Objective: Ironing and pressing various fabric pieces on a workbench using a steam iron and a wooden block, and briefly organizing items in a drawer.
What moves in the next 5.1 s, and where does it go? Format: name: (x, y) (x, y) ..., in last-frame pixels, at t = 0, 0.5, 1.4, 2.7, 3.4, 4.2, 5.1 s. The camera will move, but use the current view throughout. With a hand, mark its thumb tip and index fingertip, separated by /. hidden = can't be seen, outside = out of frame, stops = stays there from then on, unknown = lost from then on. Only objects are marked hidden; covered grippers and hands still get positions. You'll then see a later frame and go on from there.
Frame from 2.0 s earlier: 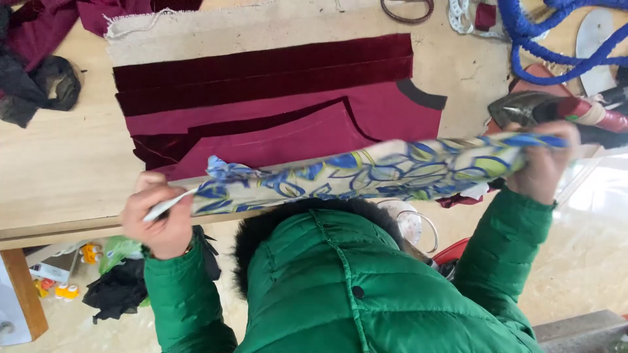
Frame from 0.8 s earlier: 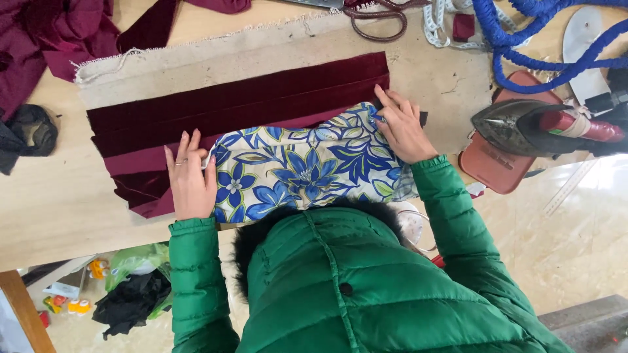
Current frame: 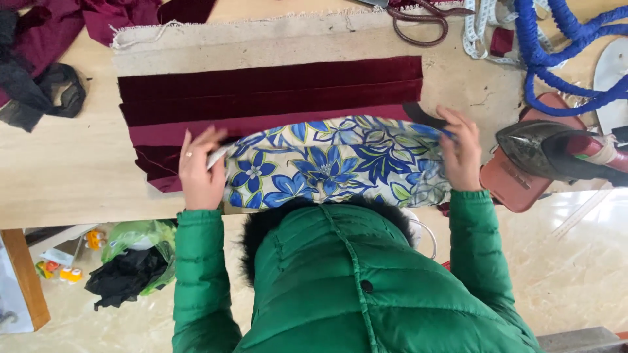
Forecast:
blue floral pressing cloth: (332, 165) (346, 152) (334, 134) (311, 143) (313, 131) (286, 154) (289, 151)
steam iron with red handle and blue hose: (561, 152) (561, 152) (564, 151) (327, 100) (402, 93) (302, 109) (250, 108)
left hand: (224, 148)/(220, 150) (207, 124)/(198, 122) (257, 132)/(238, 109) (283, 127)/(267, 109) (280, 129)/(265, 110) (236, 130)/(216, 110) (164, 137)/(142, 117)
right hand: (440, 131)/(441, 132) (498, 90)/(494, 101) (559, 170)/(621, 120) (309, 106)/(325, 80) (396, 93)/(416, 70) (293, 108)/(311, 83) (257, 116)/(256, 74)

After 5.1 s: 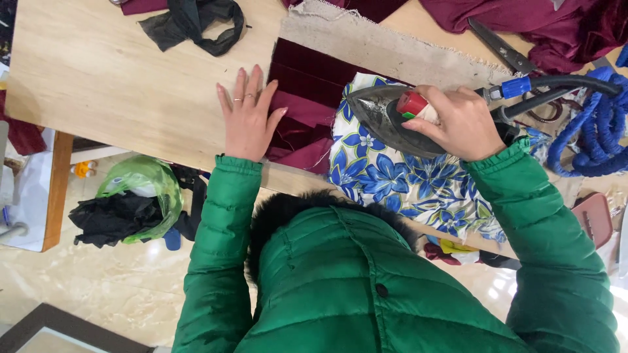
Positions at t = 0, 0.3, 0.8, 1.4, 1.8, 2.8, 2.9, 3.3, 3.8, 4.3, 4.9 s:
blue floral pressing cloth: (422, 169) (422, 169) (422, 169) (422, 159) (429, 156) (374, 148) (370, 148) (364, 149) stops
steam iron with red handle and blue hose: (412, 120) (413, 120) (422, 127) (468, 145) (500, 155) (413, 123) (398, 118) (345, 102) (306, 86) stops
maroon velvet garment panel: (306, 108) (306, 108) (306, 92) (267, 156) stops
left hand: (286, 107)/(275, 81) (289, 118)/(277, 88) (329, 129)/(319, 120) (349, 105)/(335, 86) (351, 83)/(339, 77) (299, 53)/(290, 55) (279, 48)/(272, 52) (246, 59)/(237, 50) (232, 55)/(225, 48) (228, 53)/(222, 48) (221, 54)/(215, 47)
right hand: (406, 127)/(419, 90) (404, 127)/(415, 95) (416, 127)/(435, 107) (464, 143)/(488, 126) (498, 153)/(524, 141) (402, 124)/(424, 92) (383, 115)/(408, 87) (325, 92)/(354, 78) (281, 71)/(310, 51) (280, 78)/(310, 43) (282, 78)/(309, 40)

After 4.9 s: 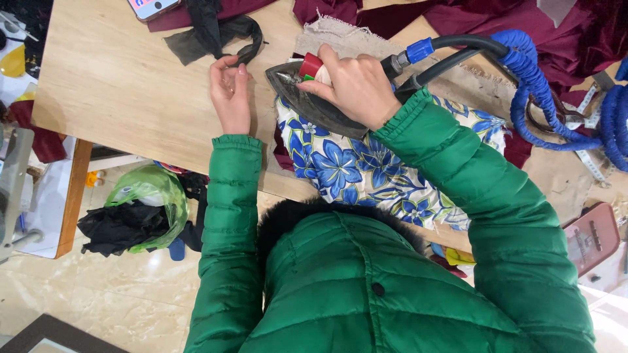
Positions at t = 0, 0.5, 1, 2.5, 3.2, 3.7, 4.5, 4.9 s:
blue floral pressing cloth: (378, 157) (378, 157) (381, 163) (417, 154) (411, 156) (404, 178) (466, 201) (461, 239)
steam iron with red handle and blue hose: (325, 96) (326, 97) (335, 98) (623, 264) stops
left hand: (241, 66)/(236, 60) (292, 123)/(294, 117) (351, 169)/(350, 158) (491, 209)/(506, 178) (448, 158)/(462, 125) (389, 145)/(413, 144) (420, 155)/(416, 150) (422, 268)/(422, 264)
right hand: (300, 88)/(326, 53) (301, 90)/(328, 54) (304, 83)/(335, 52) outside (495, 123)/(506, 124) (474, 260)/(476, 256) (594, 197)/(609, 199) (532, 229)/(517, 220)

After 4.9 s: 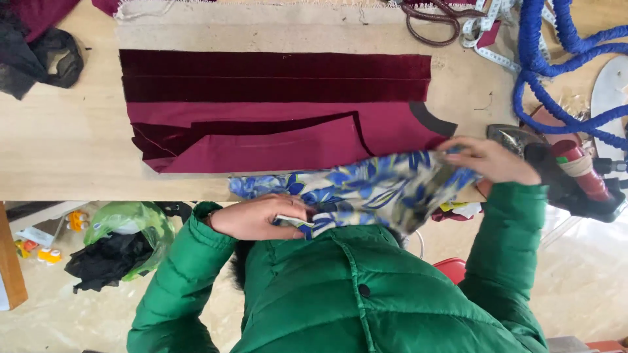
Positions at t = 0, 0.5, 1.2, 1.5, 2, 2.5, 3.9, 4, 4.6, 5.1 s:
blue floral pressing cloth: (368, 191) (361, 226) (383, 235) (381, 233) (363, 227) (364, 235) (357, 127) stops
steam iron with red handle and blue hose: (559, 172) (559, 172) (559, 172) (559, 172) (559, 172) (559, 172) (559, 172) (559, 172) (552, 168) (517, 155)
maroon velvet garment panel: (285, 113) (280, 119) (284, 119) (285, 115) (281, 115) (189, 125) stops
left hand: (300, 237)/(305, 232) (344, 279)/(361, 263) (375, 343)/(400, 336) (374, 338)/(403, 320) (336, 347)/(361, 330) (348, 307)/(371, 295) (263, 82)/(258, 82) (264, 76)/(257, 75) (317, 128)/(300, 96) (312, 123)/(298, 96)
right hand: (449, 158)/(437, 152) (351, 129)/(360, 117) (373, 174)/(358, 180) (320, 163)/(315, 153) (217, 158)/(219, 151) (262, 202)/(248, 204) (452, 75)/(460, 72) (449, 68)/(455, 66) (546, 169)/(577, 161) (514, 146)/(551, 123)

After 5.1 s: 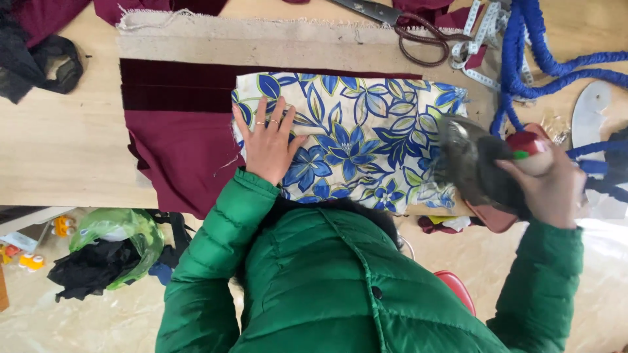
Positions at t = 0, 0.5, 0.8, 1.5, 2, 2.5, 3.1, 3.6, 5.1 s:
steam iron with red handle and blue hose: (502, 172) (389, 109) (379, 108) (384, 108) (384, 108) (381, 110) (359, 110) stops
wooden workbench drawer: hidden hidden hidden hidden hidden (148, 198) (157, 202) (169, 209) (158, 217)
left hand: (308, 135)/(294, 108) (306, 132)/(293, 106) (301, 132)/(287, 105) (289, 167)/(268, 140) (258, 172)/(234, 144) (150, 196)/(169, 187) (175, 198)/(182, 190) (175, 230)/(181, 219) (188, 229)/(199, 205)
right hand: (499, 163)/(533, 142) (376, 115)/(406, 93) (366, 108)/(396, 87) (377, 100)/(410, 77) (385, 100)/(411, 70) (373, 94)/(410, 86) (348, 92)/(385, 80) (347, 86)/(382, 62) (344, 78)/(382, 59)

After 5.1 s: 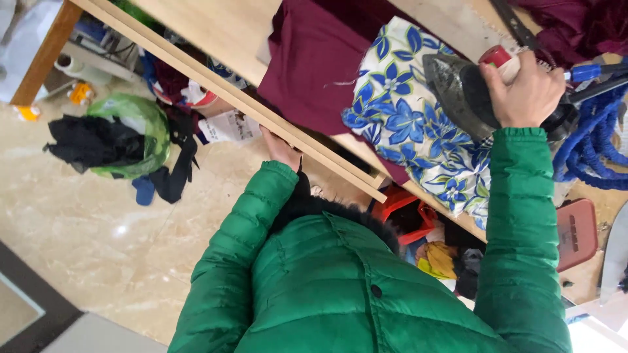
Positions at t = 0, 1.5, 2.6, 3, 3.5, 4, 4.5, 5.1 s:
blue floral pressing cloth: (420, 126) (429, 131) (432, 133) (431, 136) (436, 134) (448, 132) (477, 145) (620, 141)
steam iron with red handle and blue hose: (486, 95) (595, 83) (608, 71) (604, 102) (611, 209) (599, 243) outside outside
left hand: (260, 124)/(272, 115) (438, 115)/(440, 82) (420, 93)/(424, 60) (403, 86)/(405, 45) (393, 65)/(398, 29) (408, 44)/(400, 49) (468, 190)/(467, 187) (381, 85)/(388, 47)
right hand: (481, 62)/(516, 65) (506, 113)/(543, 116) (501, 118)/(542, 115) (514, 141)/(543, 141) (585, 225)/(592, 215) (585, 250)/(598, 267) (450, 184)/(457, 160) outside

